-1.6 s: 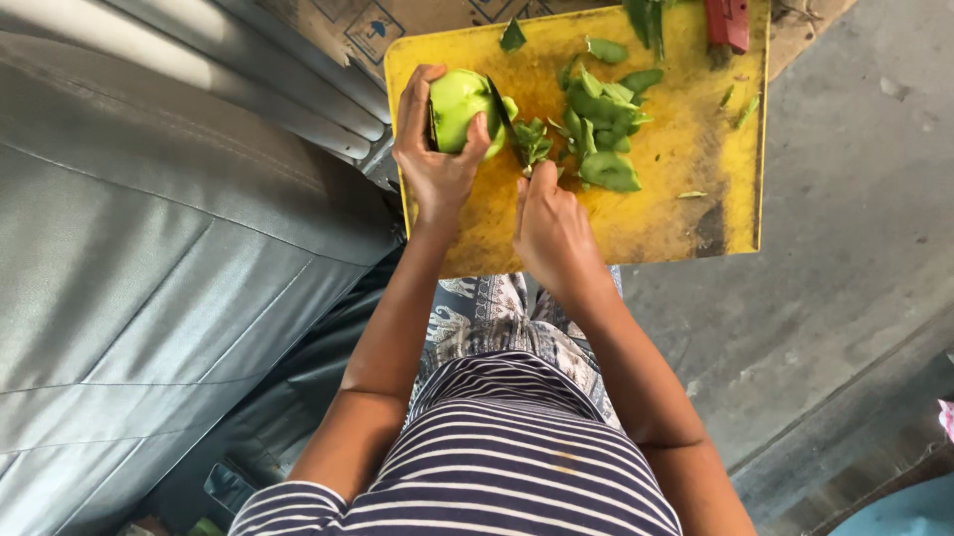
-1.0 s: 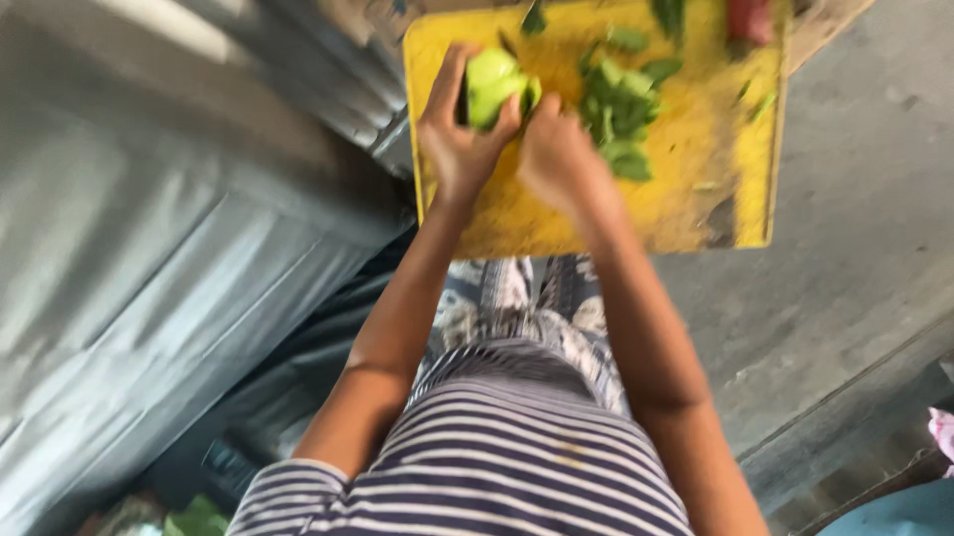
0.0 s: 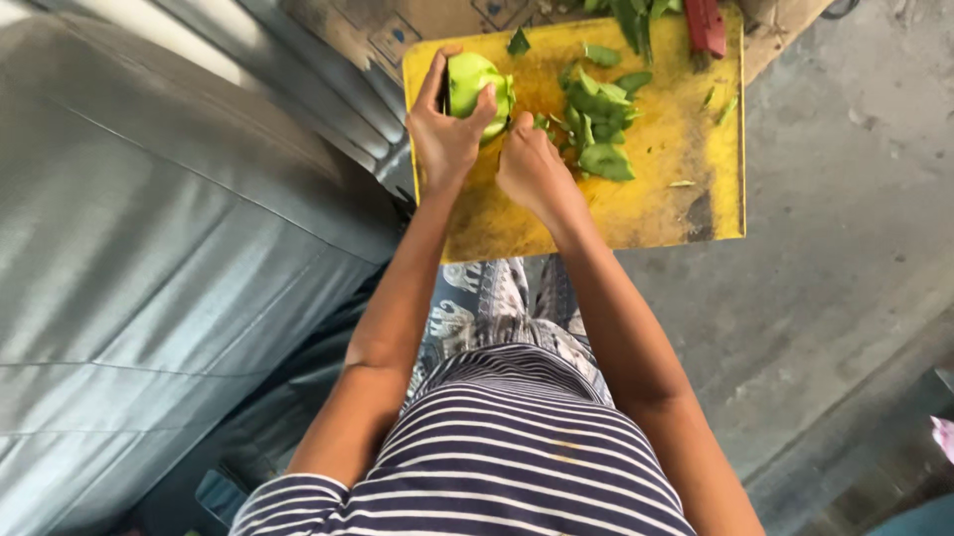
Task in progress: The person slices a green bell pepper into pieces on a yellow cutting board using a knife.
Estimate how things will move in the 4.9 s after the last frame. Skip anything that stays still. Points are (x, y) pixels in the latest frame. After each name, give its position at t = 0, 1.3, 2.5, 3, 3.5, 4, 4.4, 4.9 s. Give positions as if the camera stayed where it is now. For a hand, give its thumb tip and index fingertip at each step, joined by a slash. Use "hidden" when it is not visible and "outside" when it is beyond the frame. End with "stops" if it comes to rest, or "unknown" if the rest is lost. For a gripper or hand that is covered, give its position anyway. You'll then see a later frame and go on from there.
light green vegetable: (477, 92) (452, 121) (477, 122) (509, 123) (505, 107) (510, 103) (521, 105) (518, 113)
left hand: (488, 87)/(460, 50) (445, 122)/(423, 71) (482, 168)/(453, 75) (467, 123)/(441, 87) (492, 110)/(467, 90) (501, 113)/(472, 94) (523, 128)/(489, 88) (519, 143)/(488, 94)
right hand: (515, 154)/(522, 141) (529, 157)/(545, 134) (544, 147)/(549, 131) (530, 162)/(545, 157) (537, 168)/(551, 159) (534, 154)/(547, 152) (537, 167)/(539, 150) (540, 169)/(553, 156)

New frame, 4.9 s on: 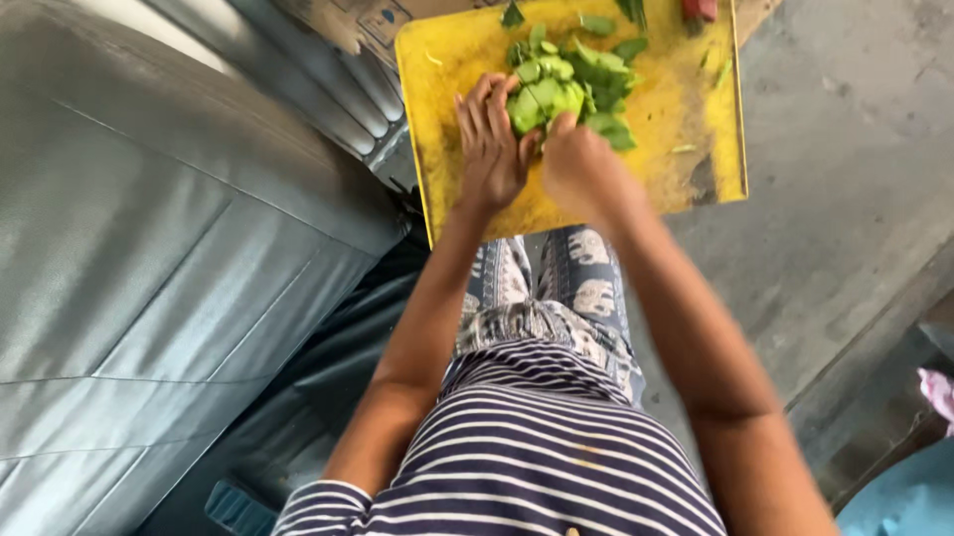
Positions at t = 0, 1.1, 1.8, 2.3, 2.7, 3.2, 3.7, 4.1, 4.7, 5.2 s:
dark-bladed kitchen knife: hidden (566, 156) (546, 161) (643, 170) (604, 10) (577, 14) (559, 42) (543, 56) (537, 73) (540, 94)
light green vegetable: (543, 98) (550, 100) (545, 116) (550, 103) (540, 78) (509, 65) (495, 38) (496, 37) (493, 28) (503, 35)
left hand: (541, 129)/(509, 81) (554, 130)/(519, 79) (540, 132)/(511, 85) (576, 135)/(513, 67) (489, 68)/(461, 1) (478, 46)/outside (495, 40)/outside (500, 33)/outside (492, 29)/(461, 25) (494, 32)/(470, 0)
right hand: (560, 156)/(572, 144) (565, 190)/(580, 189) (547, 195)/(559, 190) (648, 223)/(669, 224) (581, 82)/(604, 50) (562, 74)/(568, 78) (587, 80)/(591, 53) (569, 86)/(576, 68) (549, 105)/(571, 100) (556, 128)/(571, 133)

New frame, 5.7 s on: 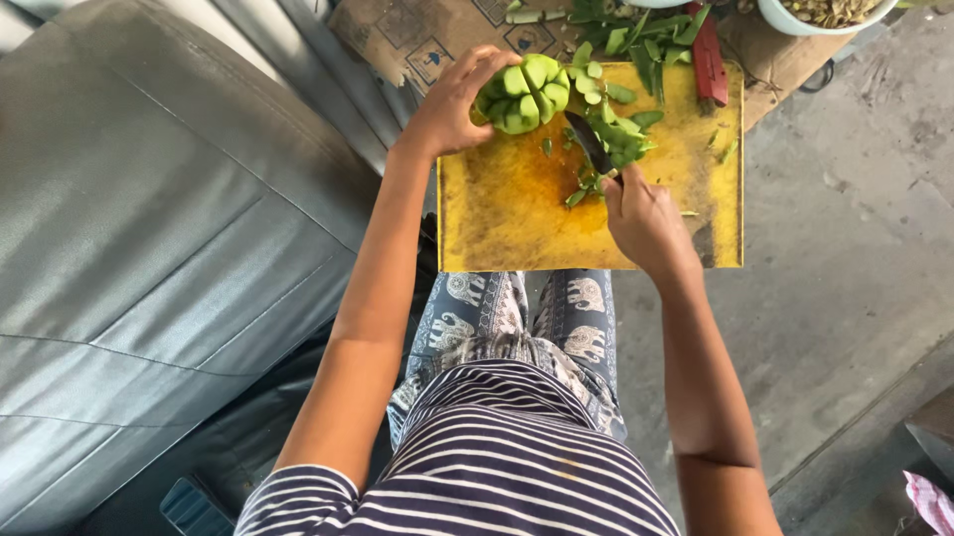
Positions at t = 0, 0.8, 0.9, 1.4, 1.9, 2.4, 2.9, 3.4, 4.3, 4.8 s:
dark-bladed kitchen knife: (595, 150) (535, 121) (532, 122) (528, 117) (527, 126) (528, 153) (529, 179) (576, 183) (607, 167) (604, 168)
light green vegetable: (523, 94) (507, 111) (506, 110) (506, 108) (511, 111) (521, 123) (511, 114) (484, 124) (531, 163) (531, 163)
bunch of light green vegetable chunks: hidden (540, 74) (540, 74) (540, 74) (540, 74) (540, 74) (540, 74) (540, 74) (555, 73) (536, 41)
left hand: (489, 128)/(517, 60) (503, 125)/(488, 92) (503, 122)/(491, 91) (501, 123)/(493, 86) (500, 131)/(493, 92) (516, 138)/(499, 97) (511, 129)/(489, 87) (506, 153)/(466, 96) (556, 118)/(561, 49) (541, 61)/outside
right hand: (607, 181)/(624, 184) (538, 161)/(551, 165) (534, 164)/(549, 167) (536, 159)/(547, 162) (535, 159)/(547, 152) (522, 171)/(540, 156) (542, 220)/(549, 212) (584, 222)/(600, 221) (602, 210)/(611, 200) (599, 203)/(607, 197)

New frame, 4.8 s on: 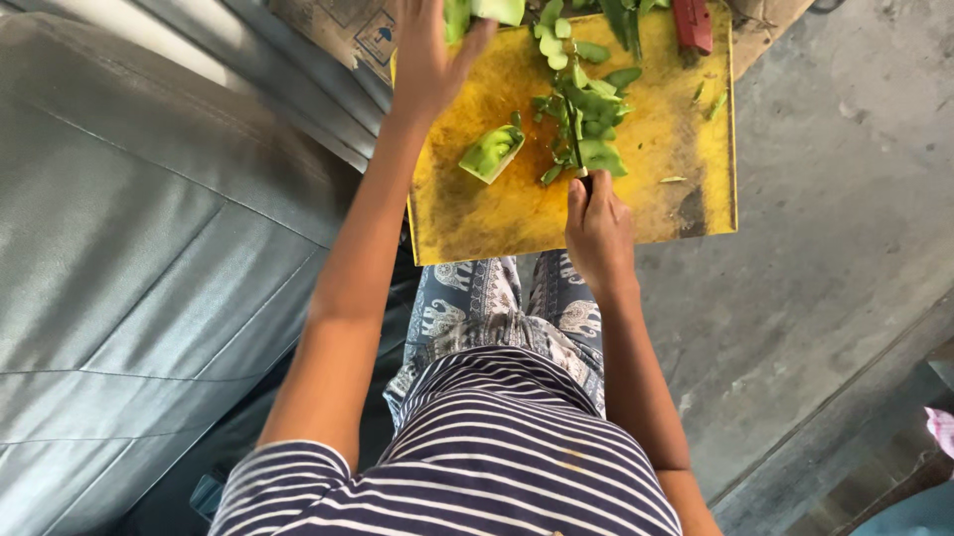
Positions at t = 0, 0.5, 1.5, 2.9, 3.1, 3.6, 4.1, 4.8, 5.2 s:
dark-bladed kitchen knife: (575, 144) (519, 161) (515, 124) (547, 176) (543, 174) (552, 155) (541, 131) (530, 144) (590, 98)
light green vegetable: (492, 152) (511, 129) (514, 129) (510, 125) stops
left hand: (493, 32)/outside (510, 160)/(489, 115) (503, 155)/(486, 114) (501, 150)/(489, 102) (502, 145)/(492, 99) (491, 141)/(485, 100) (494, 142)/(488, 101) (480, 145)/(487, 96) (501, 139)/(484, 101)
right hand: (574, 184)/(583, 176) (530, 207)/(541, 193) (530, 184)/(537, 173) (563, 201)/(567, 204) (584, 192)/(566, 209) (573, 180)/(550, 195) (556, 156)/(539, 174) (549, 147)/(531, 159) (603, 136)/(599, 142)

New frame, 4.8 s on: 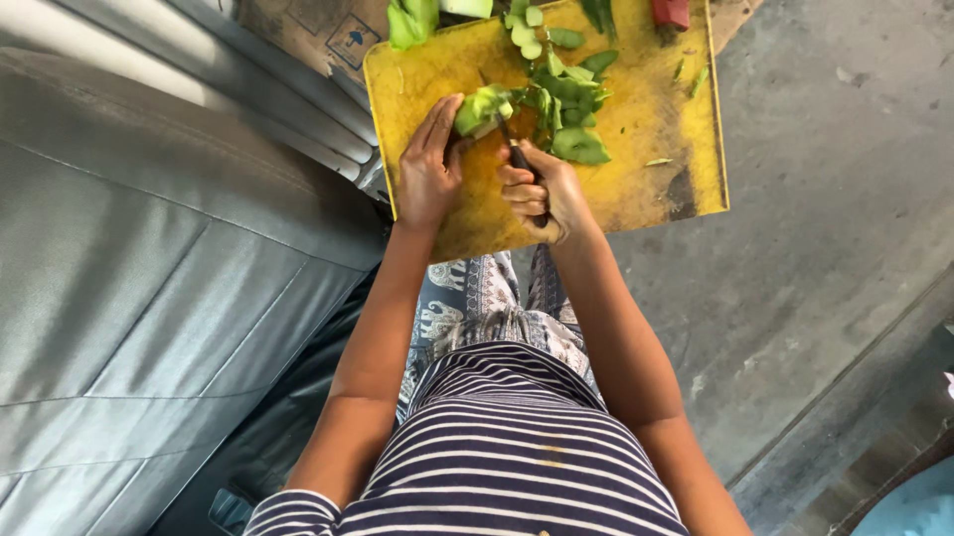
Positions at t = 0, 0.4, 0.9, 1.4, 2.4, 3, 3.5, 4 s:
dark-bladed kitchen knife: (508, 138) (564, 86) (500, 130) (491, 115) (507, 118) (553, 106) (578, 111) (618, 67)
light green vegetable: (481, 112) (479, 116) (470, 113) (463, 112) (462, 117) (474, 122) stops
pile of dark green peels: (571, 109) (571, 109) (571, 109) (571, 109) (571, 109) (560, 109) (566, 76) (583, 24)
left hand: (457, 144)/(457, 94) (476, 136)/(454, 99) (477, 136)/(452, 95) (474, 122)/(446, 97) (471, 125)/(443, 95) (462, 152)/(439, 97) (402, 115)/(444, 65) (491, 146)/(483, 87)
right hand: (528, 139)/(510, 153) (581, 124)/(577, 130) (511, 177)/(525, 161) (524, 170)/(525, 127) (527, 138)/(514, 160) (554, 145)/(560, 142) (598, 128)/(602, 112) (655, 103)/(657, 88)

